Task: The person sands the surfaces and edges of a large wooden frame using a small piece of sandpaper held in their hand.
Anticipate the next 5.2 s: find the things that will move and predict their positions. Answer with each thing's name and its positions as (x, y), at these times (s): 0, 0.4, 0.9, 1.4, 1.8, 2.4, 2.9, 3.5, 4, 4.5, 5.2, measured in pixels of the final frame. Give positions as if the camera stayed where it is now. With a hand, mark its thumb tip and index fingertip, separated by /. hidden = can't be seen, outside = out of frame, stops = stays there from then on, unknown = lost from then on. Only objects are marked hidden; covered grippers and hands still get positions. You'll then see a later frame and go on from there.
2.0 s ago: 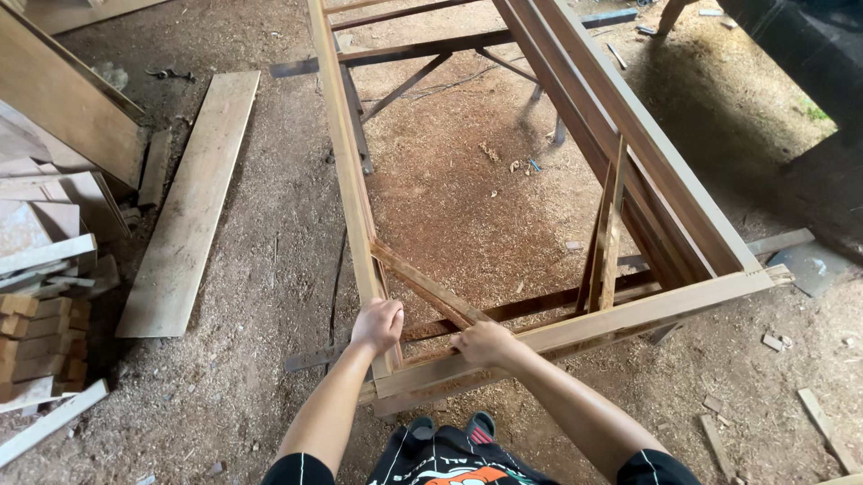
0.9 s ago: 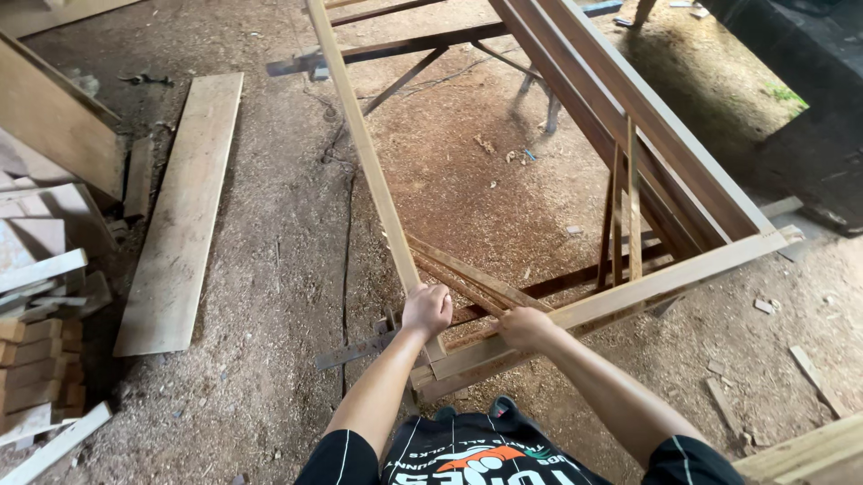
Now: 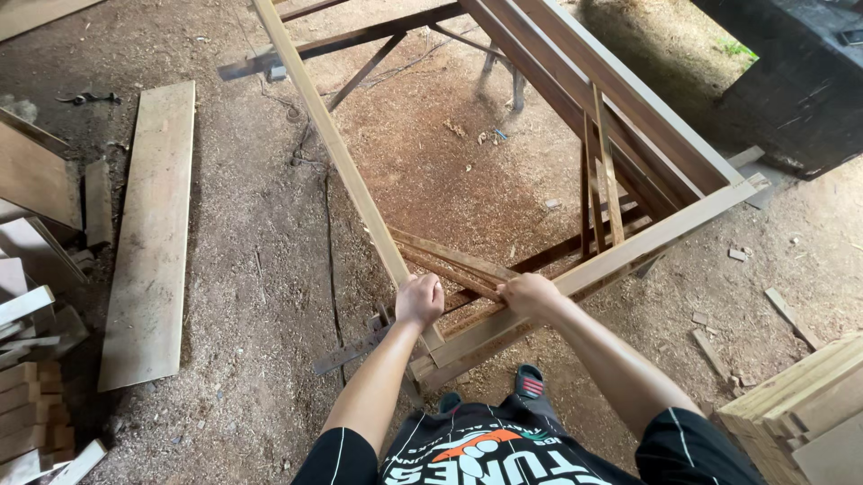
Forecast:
large wooden frame with diagonal braces: (593, 269) (595, 270) (597, 272) (605, 274) (611, 277) (611, 281) (619, 273) (614, 277) (590, 294) stops
small green and white sandpaper piece: hidden hidden hidden hidden hidden hidden hidden hidden (594, 266) (606, 257) (547, 291)
left hand: (436, 284)/(435, 290) (437, 285)/(435, 291) (436, 287)/(434, 292) (455, 294)/(449, 301) (496, 316)/(483, 327) (496, 321)/(485, 332) (496, 320)/(488, 332) (492, 321)/(482, 333) (489, 323)/(481, 335) (481, 322)/(472, 331) (477, 325)/(470, 333)
right hand: (502, 295)/(517, 304) (508, 279)/(523, 300) (512, 280)/(525, 296) (532, 278)/(544, 291) (553, 284)/(557, 293) (556, 279)/(568, 288) (575, 265)/(588, 285) (582, 268)/(580, 278) (593, 284)/(587, 269) (601, 273)/(600, 277) (555, 308)/(552, 301)

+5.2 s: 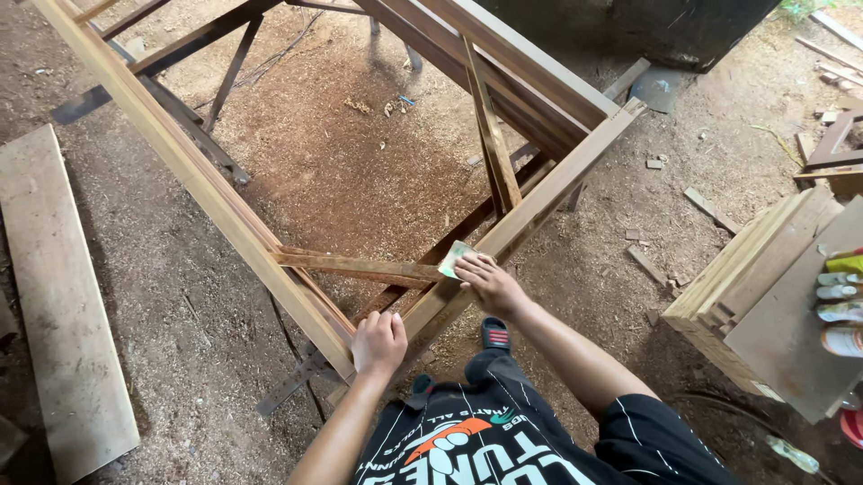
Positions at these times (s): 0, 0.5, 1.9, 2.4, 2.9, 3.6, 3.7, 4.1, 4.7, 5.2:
small green and white sandpaper piece: (457, 260) (498, 242) (547, 205) (535, 200) (524, 221) (550, 198) (528, 213) (553, 197) (540, 223) (547, 221)
left hand: (395, 316)/(392, 324) (405, 317)/(400, 325) (493, 291)/(463, 271) (486, 289)/(457, 270) (488, 290)/(459, 270) (480, 294)/(458, 272) (476, 297)/(464, 270) stops
right hand: (468, 276)/(464, 269) (508, 261)/(498, 249) (552, 219)/(549, 221) (536, 224)/(534, 208) (532, 247)/(526, 240) (550, 211)/(545, 199) (527, 223)/(523, 218) (548, 212)/(543, 202) (540, 239)/(535, 227) (548, 221)/(545, 215)

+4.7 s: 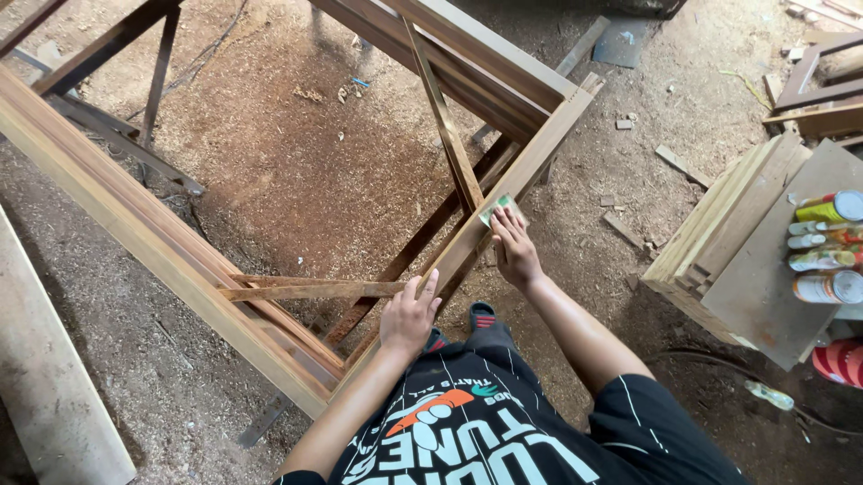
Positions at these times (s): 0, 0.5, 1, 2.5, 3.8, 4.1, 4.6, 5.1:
small green and white sandpaper piece: (499, 212) (508, 207) (514, 196) (533, 218) (527, 194) (557, 153) (571, 143) (571, 143)
right hand: (501, 229)/(494, 216) (508, 208)/(505, 199) (529, 192)/(511, 184) (553, 209)/(536, 207) (539, 186)/(520, 188) (564, 148)/(542, 149) (577, 135)/(563, 135) (581, 137)/(558, 135)

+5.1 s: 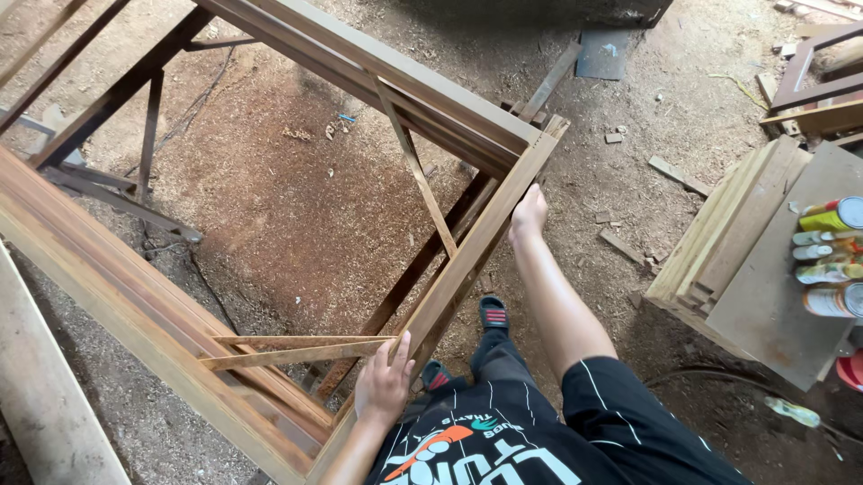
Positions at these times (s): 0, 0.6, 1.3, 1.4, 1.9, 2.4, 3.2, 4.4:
small green and white sandpaper piece: (531, 187) (533, 162) (549, 167) (562, 140) (564, 136) (571, 140) (582, 156) (573, 126)
left hand: (412, 361)/(406, 333) (425, 355)/(418, 326) (462, 293)/(465, 274) (484, 277)/(483, 263) (524, 260)/(503, 234) (524, 262)/(500, 235) (523, 266)/(503, 238) (548, 264)/(520, 239)
right hand: (540, 181)/(519, 179) (520, 177)/(520, 167) (550, 184)/(541, 178) (558, 158)/(550, 150) (564, 147)/(555, 142) (570, 151)/(561, 144) (582, 164)/(574, 157) (581, 139)/(569, 145)

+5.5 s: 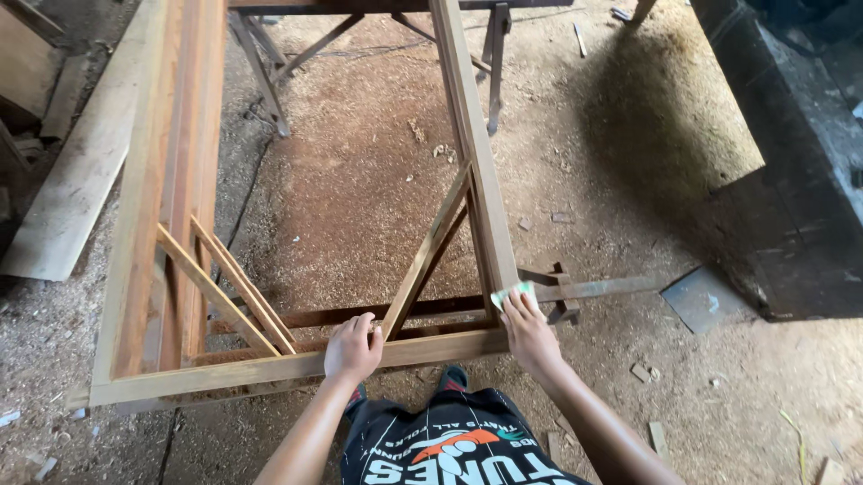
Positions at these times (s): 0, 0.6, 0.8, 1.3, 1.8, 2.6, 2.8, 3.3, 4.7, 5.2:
small green and white sandpaper piece: (512, 295) (500, 297) (486, 267) (491, 277) (492, 292) (499, 279) (494, 257) (514, 261) (523, 271) (479, 222)
left hand: (377, 329)/(371, 316) (371, 325)/(368, 319) (365, 321)/(363, 318) (365, 316)/(365, 318) (365, 316)/(364, 321) (368, 321)/(366, 325) stops
right hand: (505, 317)/(508, 300) (489, 317)/(491, 300) (480, 287)/(481, 273) (479, 290)/(483, 278) (482, 306)/(486, 293) (489, 291)/(496, 276) (488, 268)/(494, 255) (518, 251)/(508, 258) (523, 252)/(513, 264) (468, 233)/(475, 225)

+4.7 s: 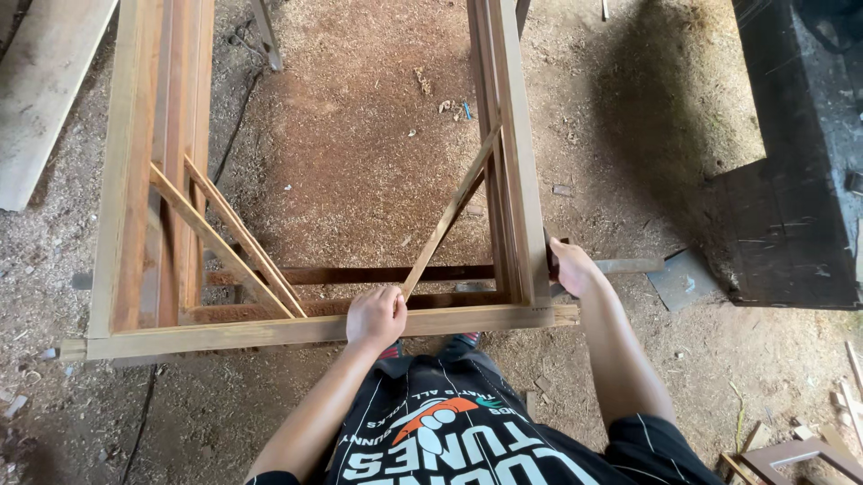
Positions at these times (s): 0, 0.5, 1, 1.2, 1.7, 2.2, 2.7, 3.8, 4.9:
small green and white sandpaper piece: (550, 255) (518, 199) (516, 213) (517, 234) (519, 226) (519, 236) (524, 230) (520, 230) (528, 258)
left hand: (401, 296)/(398, 298) (398, 297)/(394, 302) (400, 295)/(395, 302) (401, 295)/(397, 300) (403, 293)/(399, 299) (398, 295)/(394, 300) (400, 297)/(395, 300) (389, 296)/(385, 303) (527, 285)/(521, 273)
right hand: (554, 236)/(540, 247) (505, 209)/(511, 202) (523, 255)/(514, 245) (520, 268)/(526, 270) (516, 253)/(527, 261) (519, 263)/(527, 266) (517, 259)/(537, 261) (522, 249)/(517, 234) (548, 281)/(520, 274)

